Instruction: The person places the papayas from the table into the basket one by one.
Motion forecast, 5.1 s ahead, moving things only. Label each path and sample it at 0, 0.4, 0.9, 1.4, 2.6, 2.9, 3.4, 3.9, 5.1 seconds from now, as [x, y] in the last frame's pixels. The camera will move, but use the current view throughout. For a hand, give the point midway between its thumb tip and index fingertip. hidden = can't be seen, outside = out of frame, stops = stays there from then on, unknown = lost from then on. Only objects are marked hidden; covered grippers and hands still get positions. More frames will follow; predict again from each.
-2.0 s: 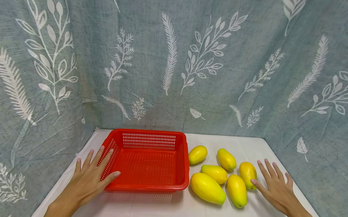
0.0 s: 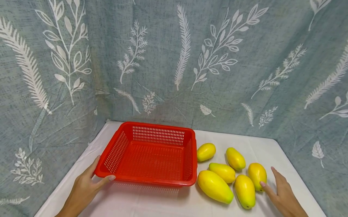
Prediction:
small yellow papaya: [258, 176] [258, 176] [258, 176] [257, 175] [257, 170] [254, 168] [245, 166] [235, 164] [205, 164]
right hand: [256, 171] [257, 170] [254, 167] [250, 166] [250, 160] [247, 158] [238, 157] [228, 154] [198, 155]

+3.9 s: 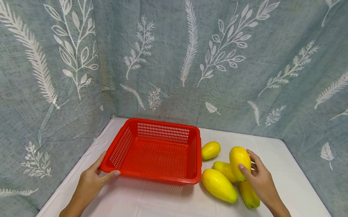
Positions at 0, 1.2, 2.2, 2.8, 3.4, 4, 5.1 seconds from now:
small yellow papaya: [240, 163] [210, 163] [168, 165] stops
right hand: [233, 153] [203, 153] [189, 146] [196, 151] [208, 153] [224, 156] [247, 166]

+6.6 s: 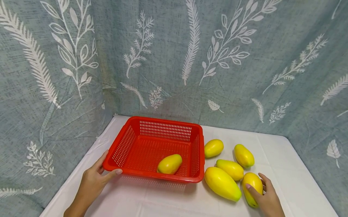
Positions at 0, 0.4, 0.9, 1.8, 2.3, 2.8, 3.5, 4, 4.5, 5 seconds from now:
green-tipped yellow papaya: [252, 189] [252, 189] [254, 187] [246, 177] [236, 173] [224, 169] [207, 162] [198, 156] [163, 143] [163, 143]
right hand: [243, 175] [243, 176] [246, 173] [239, 163] [229, 159] [217, 154] [199, 150] [191, 145] [192, 146] [196, 150]

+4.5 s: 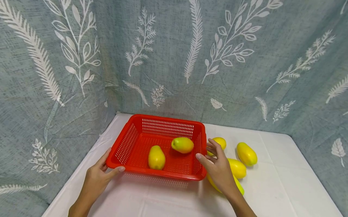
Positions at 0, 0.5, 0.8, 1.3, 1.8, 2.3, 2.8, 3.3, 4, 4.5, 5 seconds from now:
right hand: [194, 144] [199, 148] [204, 149] [211, 152] [219, 156] [225, 161] [226, 165] [221, 167] [214, 171] [211, 173] [211, 173]

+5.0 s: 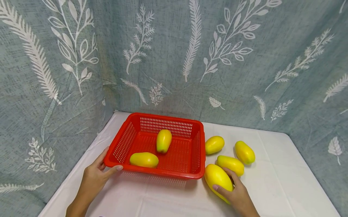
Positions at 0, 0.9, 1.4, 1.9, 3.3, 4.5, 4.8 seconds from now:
large yellow papaya: [219, 183] [224, 179] [226, 174] [224, 168] [196, 157] [169, 159] [169, 159]
right hand: [209, 172] [215, 168] [218, 162] [216, 156] [189, 148] [192, 148] [196, 149]

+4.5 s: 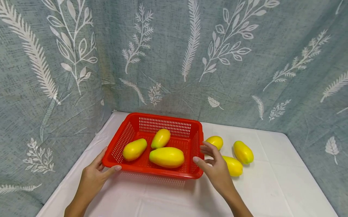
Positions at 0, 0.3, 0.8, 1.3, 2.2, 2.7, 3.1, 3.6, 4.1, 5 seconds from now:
right hand: [191, 148] [195, 149] [204, 150] [212, 152] [231, 158] [235, 160] [234, 161] [229, 160] [223, 159] [217, 162]

